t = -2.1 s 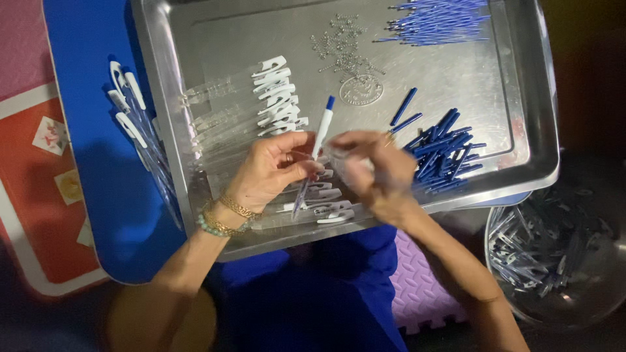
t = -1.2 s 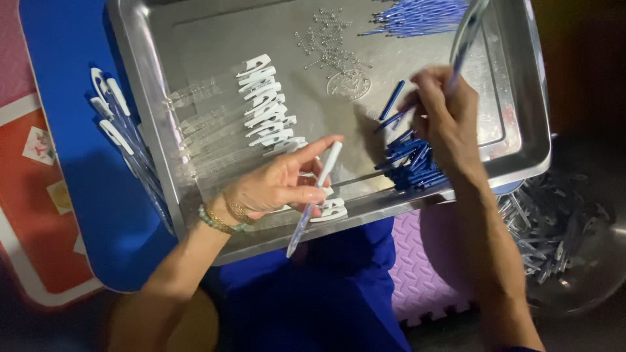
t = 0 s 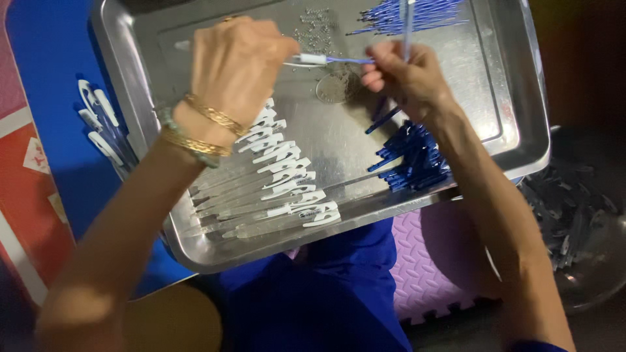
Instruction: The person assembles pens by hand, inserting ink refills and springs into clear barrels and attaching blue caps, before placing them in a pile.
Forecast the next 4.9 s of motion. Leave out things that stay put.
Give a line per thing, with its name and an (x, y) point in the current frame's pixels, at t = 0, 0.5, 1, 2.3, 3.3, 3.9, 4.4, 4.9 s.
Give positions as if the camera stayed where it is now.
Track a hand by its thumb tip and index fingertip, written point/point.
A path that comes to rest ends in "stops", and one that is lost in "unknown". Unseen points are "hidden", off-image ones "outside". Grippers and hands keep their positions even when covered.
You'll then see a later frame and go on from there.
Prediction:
clear pen with grey-white clip and blue button: (407, 29) (463, 17) (489, 9) (431, 85) (347, 144) (356, 149) (326, 232) (370, 153)
clear pen barrel with white clip: (264, 55) (257, 111) hidden (201, 85) stops
clear pen barrel with white clip: (117, 161) (117, 161) (117, 161) (105, 185) (234, 182) (249, 182) (260, 182) (266, 183)
dark blue pen plunger: hidden hidden hidden hidden (249, 114) (266, 116) (271, 113) (285, 114)
thin blue ink refill: (350, 61) (393, 47) hidden hidden hidden hidden hidden hidden
left hand: (282, 33)/(284, 59) (256, 104)/(267, 114) (292, 57)/(279, 68) (112, 161)/(106, 173) (267, 179)/(271, 145) (280, 179)/(280, 151) (286, 174)/(286, 154) (291, 178)/(295, 151)
right hand: (379, 53)/(369, 56) (430, 34)/(423, 35) (473, 14)/(473, 30) (422, 106)/(422, 116) (261, 165)/(271, 158) (274, 158)/(282, 158) (284, 189)/(280, 178) (300, 157)/(308, 155)

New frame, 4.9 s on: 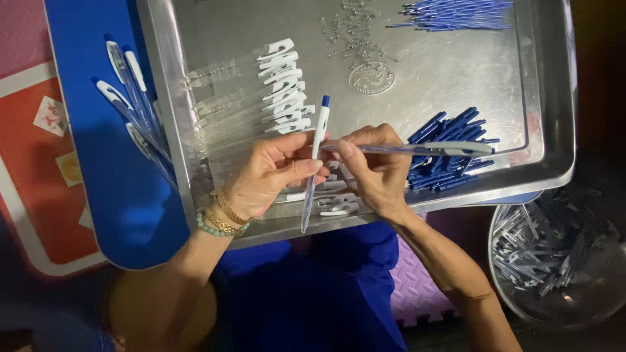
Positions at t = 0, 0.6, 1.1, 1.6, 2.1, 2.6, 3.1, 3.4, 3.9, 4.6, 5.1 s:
clear pen with grey-white clip and blue button: (409, 149) (405, 193) (419, 167) (418, 171) (413, 167) (402, 211) (424, 65) (521, 50) (421, 73) (499, 12) (501, 14)
clear pen barrel with white clip: (315, 164) (317, 167) (327, 165) (327, 165) (328, 167) (325, 171) (333, 201) (328, 209) (341, 152) (299, 26) (274, 23)
dark blue pen plunger: (325, 101) (323, 106) (336, 102) (334, 106) (334, 107) (334, 111) (366, 136) (438, 96) hidden hidden hidden
thin blue ink refill: hidden hidden hidden hidden hidden hidden hidden (359, 157) (380, 97) (425, 25) (425, 31)
left hand: (323, 166)/(329, 139) (326, 170)/(325, 143) (330, 166)/(340, 141) (332, 170)/(340, 142) (335, 170)/(339, 142) (336, 174)/(338, 146) (340, 202)/(353, 146) (336, 215)/(358, 154) (348, 156)/(373, 98) (315, 39)/(300, 48) (270, 18)/(280, 27)
right hand: (337, 145)/(344, 145) (324, 155)/(332, 180) (355, 151)/(361, 152) (344, 157)/(352, 154) (338, 150)/(336, 149) (352, 168)/(360, 176) (380, 105)/(371, 123) (470, 67)/(455, 82) (407, 98)/(388, 106) outside/(465, 12) (490, 6)/(468, 18)

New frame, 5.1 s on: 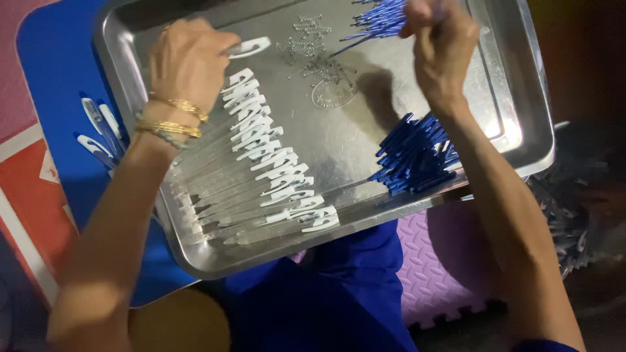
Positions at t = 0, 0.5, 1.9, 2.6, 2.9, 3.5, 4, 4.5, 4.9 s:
clear pen with grey-white clip and blue button: (437, 10) outside (352, 144) (352, 159) (354, 160) (350, 228) (370, 127) (472, 48) (454, 92)
clear pen barrel with white clip: (220, 56) (197, 86) stops
clear pen barrel with white clip: (106, 159) hidden (260, 174) (270, 177) (273, 174) (279, 176) (297, 197) (300, 226) (288, 208)
dark blue pen plunger: hidden hidden (245, 121) (255, 129) (259, 127) (266, 118) (322, 111) (393, 103) hidden
thin blue ink refill: (366, 38) (402, 72) stops
thin blue ink refill: hidden hidden hidden hidden hidden hidden hidden (339, 153) (324, 130)
left hand: (224, 49)/(236, 54) (111, 111)/(105, 94) (271, 187)/(270, 145) (287, 187)/(284, 157) (289, 184)/(286, 158) (292, 178)/(289, 158) (310, 204)/(316, 171) (314, 227)/(330, 164) (304, 204)/(318, 143)
right hand: (423, 5)/(410, 18) outside (280, 161)/(293, 149) (284, 171)/(299, 163) (283, 168)/(295, 164) (314, 189)/(331, 173) (316, 146)/(306, 139) (424, 70)/(417, 87) (435, 112)/(431, 110)

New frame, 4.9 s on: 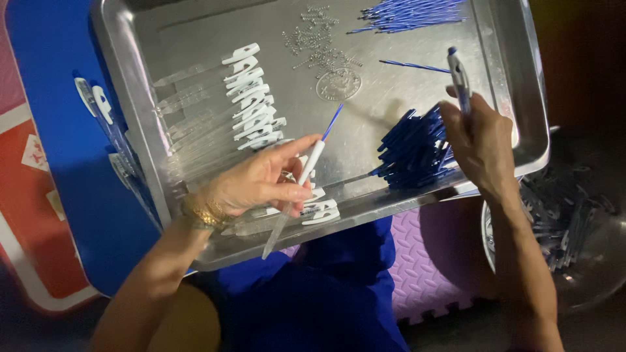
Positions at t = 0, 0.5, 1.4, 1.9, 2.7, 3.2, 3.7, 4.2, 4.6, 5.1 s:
clear pen with grey-white clip and blue button: (462, 90) (437, 12) (407, 30) (394, 37) (449, 63) (461, 81) (380, 145) (350, 145) (354, 149) (366, 206)
clear pen barrel with white clip: (293, 199) (271, 108) (286, 44) (190, 69) (202, 63) stops
clear pen barrel with white clip: (137, 192) (137, 192) (137, 192) (137, 192) (137, 192) (106, 216) (215, 187) (252, 182) (258, 182) (270, 186)
dark blue pen plunger: hidden hidden hidden hidden hidden (110, 154) (223, 110) (260, 118) (266, 121) (281, 118)
thin blue ink refill: (333, 122) (367, 45) hidden hidden hidden hidden hidden hidden hidden hidden
left hand: (311, 195)/(324, 136) (289, 111)/(302, 85) (309, 57)/(303, 42) (206, 57)/(217, 48) (97, 130)/(71, 118) (133, 200)/(121, 186) (237, 185)/(249, 152) (269, 181)/(281, 156) (278, 183)/(284, 155) (285, 184)/(292, 159)
right hand: (442, 108)/(437, 107) (410, 7)/(395, 22) outside/(451, 15) (409, 43)/(400, 26) (424, 67)/(417, 64) (423, 94)/(403, 108) (321, 160)/(327, 159) (285, 161)/(299, 154) (285, 163)/(299, 156) (317, 184)/(308, 164)

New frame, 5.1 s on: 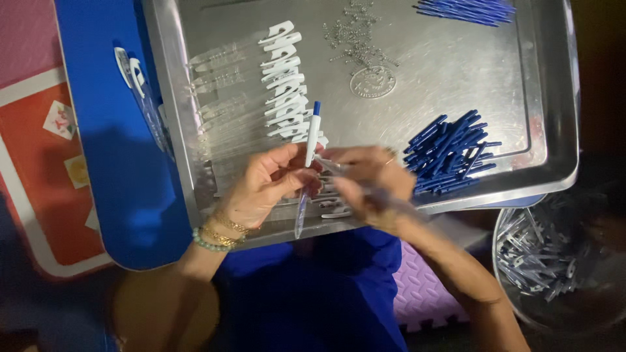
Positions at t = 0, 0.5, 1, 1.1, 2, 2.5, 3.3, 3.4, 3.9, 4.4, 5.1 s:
clear pen with grey-white clip and blue button: (396, 203) (401, 95) (458, 49) (494, 50) (471, 18) (475, 19) (533, 22) (511, 19) (463, 2) (492, 56) (390, 124)
clear pen barrel with white clip: (307, 171) (329, 196) (334, 214) (334, 219) (313, 122) (349, 59) (233, 41) (232, 40) (227, 28) stops
clear pen barrel with white clip: (138, 93) (138, 93) (138, 93) (138, 93) (138, 93) (138, 93) (138, 93) (138, 93) (133, 88) (134, 120) (279, 146)
clear pen barrel with white clip: (151, 105) (151, 105) (151, 105) (151, 105) (151, 105) (151, 105) (151, 105) (151, 105) (151, 105) (147, 132) (152, 134)
dark blue pen plunger: (317, 108) (350, 141) (394, 115) (423, 103) hidden hidden hidden hidden hidden hidden hidden
thin blue ink refill: hidden hidden (367, 149) (370, 155) (400, 49) (417, 32) (458, 40) (458, 43) hidden hidden hidden
left hand: (314, 173)/(322, 150) (332, 202)/(342, 147) (340, 217)/(358, 156) (338, 219)/(358, 160) (325, 120)/(343, 83) (362, 65)/(356, 58) (245, 34)/(254, 32) (238, 40)/(262, 21) (153, 93)/(128, 77) (143, 118)/(131, 112) (280, 158)/(295, 128)
right hand: (349, 176)/(341, 155) (355, 135)/(345, 140) (426, 72)/(417, 87) (450, 71)/(443, 88) (447, 13)/(433, 27) (460, 1)/(443, 25) (502, 27)/(491, 28) (482, 38)/(472, 38) (447, 25)/(440, 29) (473, 68)/(439, 105) (320, 137)/(337, 127)

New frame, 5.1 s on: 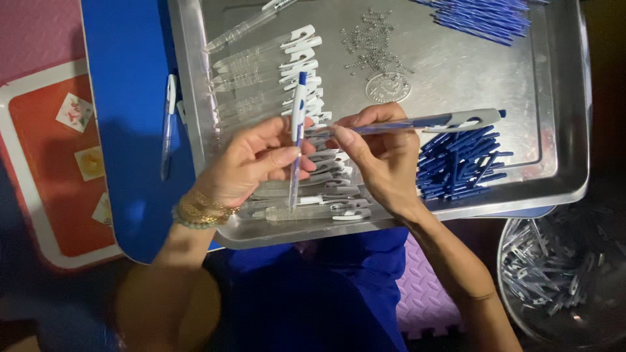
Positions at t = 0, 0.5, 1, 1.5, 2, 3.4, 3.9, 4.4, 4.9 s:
clear pen with grey-white clip and blue button: (409, 124) (408, 126) (392, 193) (413, 174) (449, 120) (429, 169) (440, 167) (402, 220) (420, 98)
clear pen barrel with white clip: (297, 142) (311, 146) (319, 152) (327, 158) (341, 165) (344, 170) (347, 170) (348, 161) (349, 192)
left hand: (296, 154)/(311, 126) (313, 160)/(325, 131) (327, 161)/(329, 136) (332, 165)/(338, 143) (341, 174)/(353, 152) (346, 171)/(357, 149) (350, 172)/(358, 152) (351, 169)/(353, 146) (352, 194)/(368, 157)
right hand: (339, 134)/(355, 126) (338, 135)/(353, 128) (328, 150)/(337, 144) (341, 145)/(355, 151) (402, 117)/(380, 128) (363, 158)/(374, 155) (363, 157)/(374, 158) (356, 170)/(369, 175) (375, 141)/(368, 144)

